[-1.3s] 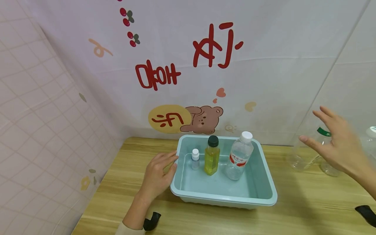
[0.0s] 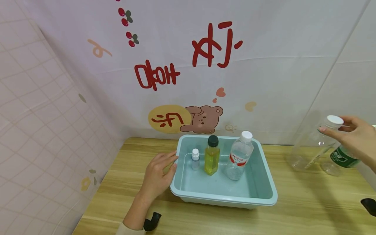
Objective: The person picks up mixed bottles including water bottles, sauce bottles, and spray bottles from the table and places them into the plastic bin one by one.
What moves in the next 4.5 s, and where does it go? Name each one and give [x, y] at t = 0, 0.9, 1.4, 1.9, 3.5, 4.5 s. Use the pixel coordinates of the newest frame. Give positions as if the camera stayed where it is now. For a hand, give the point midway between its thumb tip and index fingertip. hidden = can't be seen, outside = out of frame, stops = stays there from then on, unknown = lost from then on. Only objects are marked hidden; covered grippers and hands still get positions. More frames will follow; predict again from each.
large clear bottle with green neck band: [313, 145] [314, 146] [319, 146] hidden [317, 144] [283, 145]

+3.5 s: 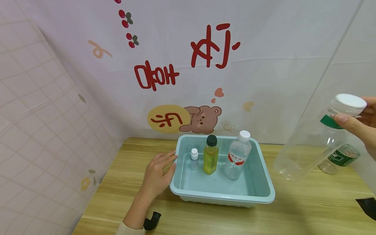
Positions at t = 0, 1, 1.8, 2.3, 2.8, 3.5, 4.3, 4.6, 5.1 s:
large clear bottle with green neck band: [311, 142] [277, 140] [226, 148] [211, 157] [205, 167] [200, 174] [198, 173] [199, 173] [202, 171]
right hand: [346, 106] [301, 105] [239, 121] [219, 134] [208, 148] [202, 160] [199, 156] [199, 156] [207, 148]

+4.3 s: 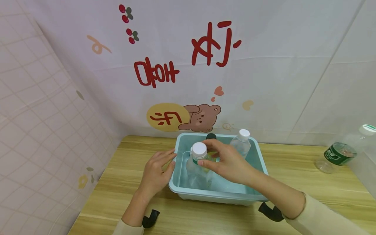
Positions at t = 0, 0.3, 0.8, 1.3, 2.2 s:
right hand: [199, 155] [199, 154] [207, 147] [226, 141] [292, 137]

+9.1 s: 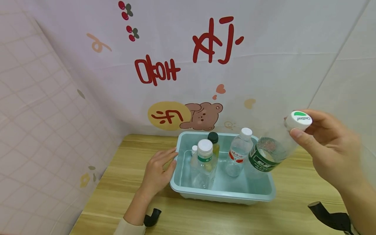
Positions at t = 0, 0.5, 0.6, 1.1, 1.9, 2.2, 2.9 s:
water bottle with dark green label: [271, 149] [252, 163] [250, 166] [242, 171] [239, 174] stops
right hand: [295, 125] [268, 143] [264, 146] [252, 153] [245, 159] stops

